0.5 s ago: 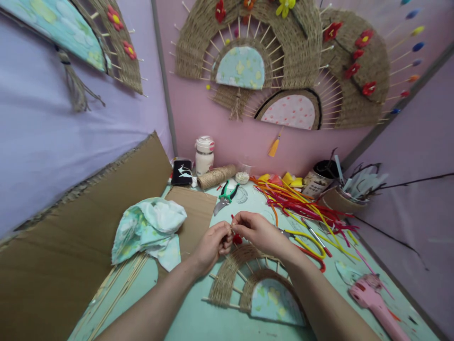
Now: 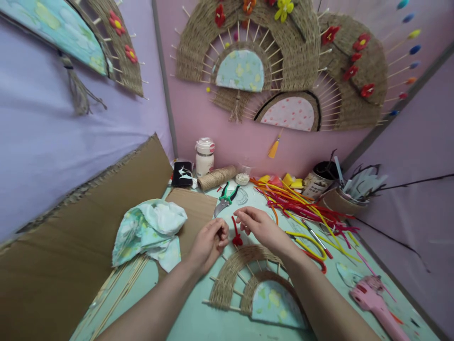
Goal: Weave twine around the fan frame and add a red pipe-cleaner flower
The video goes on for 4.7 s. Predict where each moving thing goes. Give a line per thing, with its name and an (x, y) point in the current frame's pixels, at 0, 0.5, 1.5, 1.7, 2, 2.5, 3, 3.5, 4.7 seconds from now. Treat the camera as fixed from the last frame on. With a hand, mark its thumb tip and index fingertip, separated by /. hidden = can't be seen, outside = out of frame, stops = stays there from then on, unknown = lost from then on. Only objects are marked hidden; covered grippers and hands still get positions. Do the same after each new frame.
red pipe-cleaner flower: (237, 240) (237, 240) (237, 240) (237, 240) (237, 240) (237, 240) (245, 239) (258, 211) (297, 207)
thin wire with small white bead: (235, 217) (225, 220) (231, 226) (229, 225) (226, 229) hidden hidden hidden hidden
left hand: (226, 219)/(223, 229) (227, 222)/(229, 227) (231, 227)/(231, 227) (228, 226)/(230, 228) (222, 219)/(221, 220) (229, 224)/(227, 216) (242, 242)/(248, 233) (257, 204)/(255, 202) (277, 200)/(278, 198)
right hand: (237, 213)/(234, 219) (227, 222)/(223, 223) (239, 229)/(234, 234) (233, 226)/(231, 235) (231, 228)/(229, 223) (241, 217)/(239, 222) (255, 212)/(252, 217) (298, 205)/(295, 211) (299, 217)/(294, 223)

